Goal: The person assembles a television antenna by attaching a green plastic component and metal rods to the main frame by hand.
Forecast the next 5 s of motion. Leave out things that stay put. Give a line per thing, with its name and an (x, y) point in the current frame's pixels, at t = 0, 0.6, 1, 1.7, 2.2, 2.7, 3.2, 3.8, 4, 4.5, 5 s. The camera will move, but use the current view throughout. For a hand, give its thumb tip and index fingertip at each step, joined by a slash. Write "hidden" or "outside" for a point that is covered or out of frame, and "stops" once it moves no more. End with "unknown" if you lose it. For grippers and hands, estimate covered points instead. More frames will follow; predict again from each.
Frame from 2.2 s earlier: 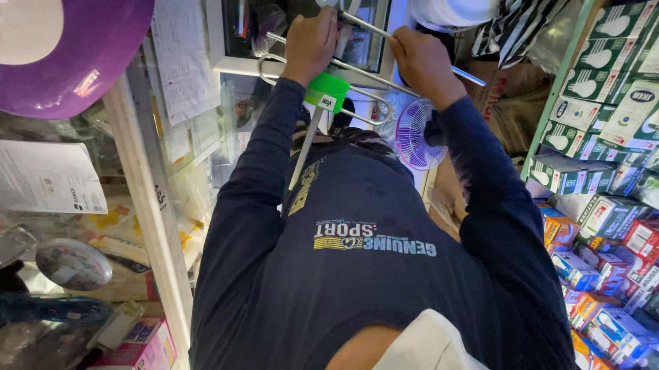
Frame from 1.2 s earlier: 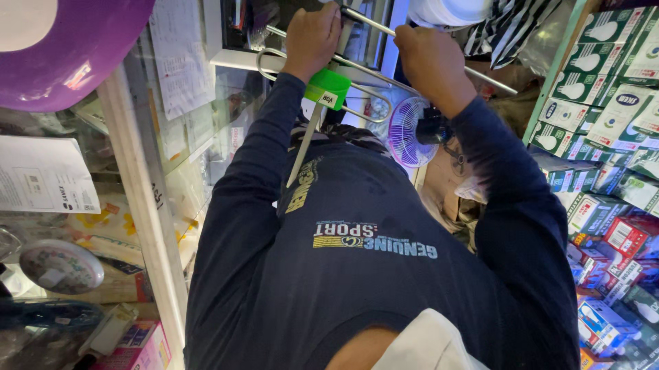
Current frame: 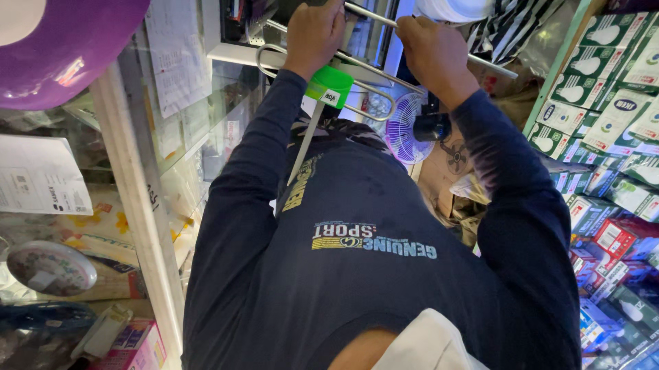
thin aluminium rod: (429, 39) (430, 41) (430, 41) (431, 42) (422, 46) (427, 42) (424, 38) (421, 42) (422, 41) (419, 42) (415, 31)
left hand: (341, 10)/(340, 10) (341, 11)/(339, 12) (342, 11)/(340, 12) (344, 12)/(340, 16) (339, 12)/(336, 14) (338, 13)/(334, 18) stops
right hand: (399, 35)/(403, 32) (398, 28)/(406, 29) (397, 33)/(405, 34) (394, 33)/(401, 34) (387, 30)/(395, 35) (389, 32)/(395, 33) (387, 31)/(394, 29) (389, 28)/(392, 30) (387, 30)/(395, 27) (385, 29)/(393, 30) (392, 17)/(393, 17)

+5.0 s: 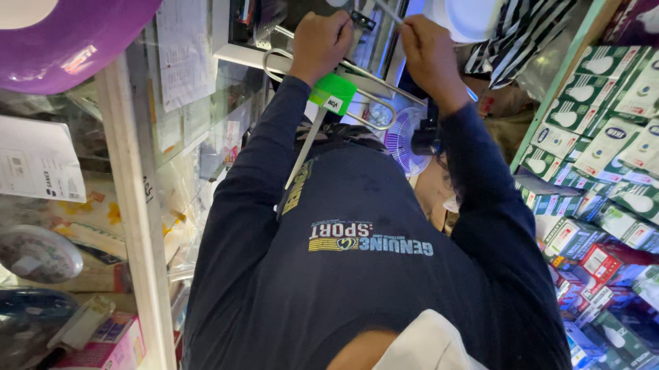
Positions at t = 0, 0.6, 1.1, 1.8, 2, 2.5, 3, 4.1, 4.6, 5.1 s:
thin aluminium rod: (423, 44) (431, 67) (431, 70) (446, 63) (441, 61) (447, 62) (446, 58) (429, 56) stops
right hand: (401, 29)/(402, 29) (412, 57)/(414, 53) (411, 58)/(415, 58) (415, 53)/(417, 51) (413, 47)/(416, 47) (420, 46)/(427, 52) (417, 39)/(419, 49) (421, 56)/(422, 50) (417, 49)/(413, 46) (432, 57)/(436, 57)

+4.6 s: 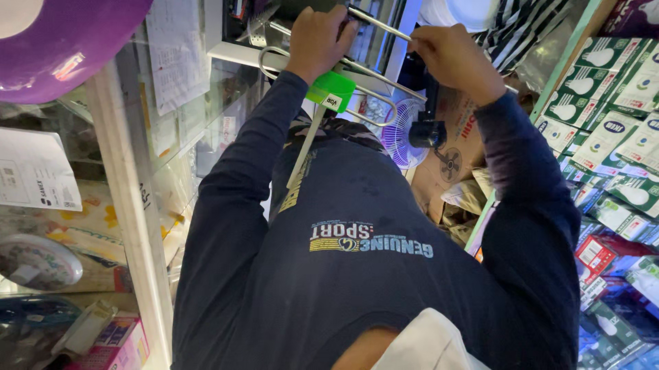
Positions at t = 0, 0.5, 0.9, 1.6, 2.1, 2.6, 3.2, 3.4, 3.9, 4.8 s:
TV antenna frame with green plastic block: (333, 90) (336, 91) (334, 89) (335, 90) (334, 90) (336, 89) (328, 95) (324, 93) (321, 83) (327, 83)
thin aluminium rod: (432, 49) (427, 47) (415, 36) (399, 22) (378, 11) (374, 8) (397, 53) (382, 44) (395, 62) (348, 32)
left hand: (357, 26)/(343, 26) (361, 26)/(349, 24) (361, 22)/(349, 20) (360, 22)/(350, 19) (361, 22)/(351, 18) (361, 20)/(350, 19) (350, 29)/(337, 31) (342, 27)/(331, 28) (348, 19)/(332, 20) (354, 14)/(339, 12)
right hand: (416, 46)/(413, 43) (431, 54)/(436, 54) (433, 52)/(436, 54) (433, 51)/(431, 57) (416, 40)/(414, 46) (411, 35)/(410, 41) (457, 49)/(457, 42) (478, 88)/(473, 78) (440, 49)/(443, 48) outside

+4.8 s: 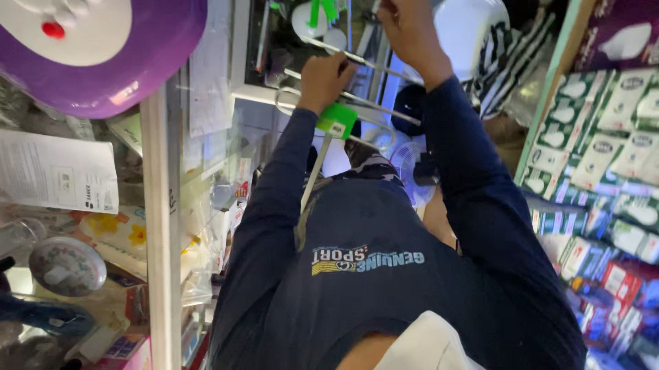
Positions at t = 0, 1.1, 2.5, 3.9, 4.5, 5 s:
TV antenna frame with green plastic block: (337, 119) (335, 122) (340, 124) (320, 133) stops
thin aluminium rod: hidden hidden (349, 30) (426, 75) (416, 79) (423, 75)
left hand: (357, 65)/(345, 65) (356, 71)/(345, 70) (359, 80)/(349, 72) (355, 68)/(342, 47) (350, 60)/(343, 45) (350, 57)/(344, 43)
right hand: (384, 9)/(386, 4) (343, 2)/outside (352, 62)/(350, 34) (426, 82)/(422, 67) (417, 83)/(412, 70) (422, 79)/(416, 65)

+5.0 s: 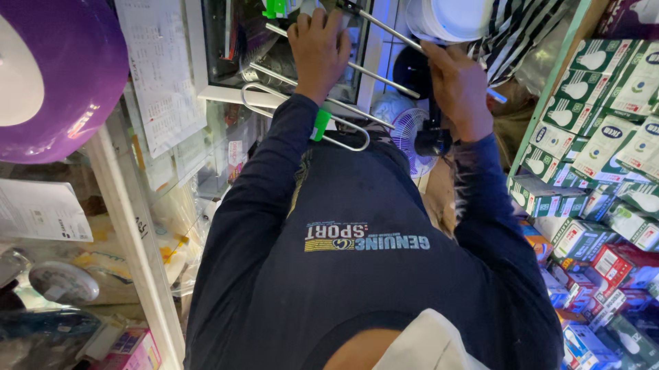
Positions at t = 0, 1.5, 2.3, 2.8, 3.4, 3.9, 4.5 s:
thin aluminium rod: (432, 56) (445, 50) (428, 47) (430, 41) (421, 39) (409, 37) (415, 37)
right hand: (431, 60)/(424, 43) (435, 53)/(434, 51) (417, 40)/(422, 43) (421, 39)/(424, 40) (418, 39)/(420, 35) (409, 39)/(409, 37) (406, 34)/(404, 36)

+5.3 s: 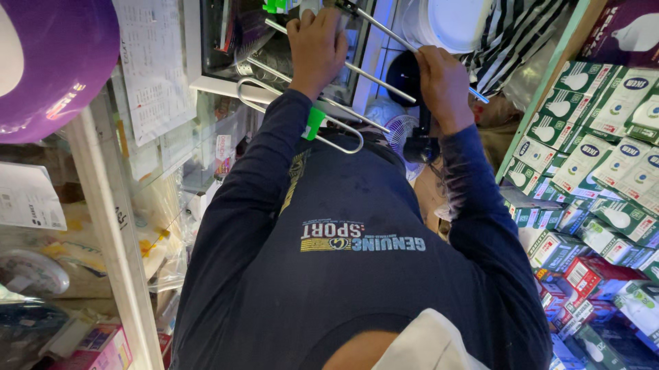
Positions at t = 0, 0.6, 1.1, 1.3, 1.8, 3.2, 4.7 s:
thin aluminium rod: (422, 56) (428, 55) (435, 54) (437, 52) (417, 46) (428, 48) (420, 40)
right hand: (418, 54)/(422, 53) (419, 53)/(425, 57) (420, 48)/(424, 50) (419, 50)/(425, 48) (407, 44)/(411, 44) (417, 45)/(410, 34) (409, 41)/(406, 37)

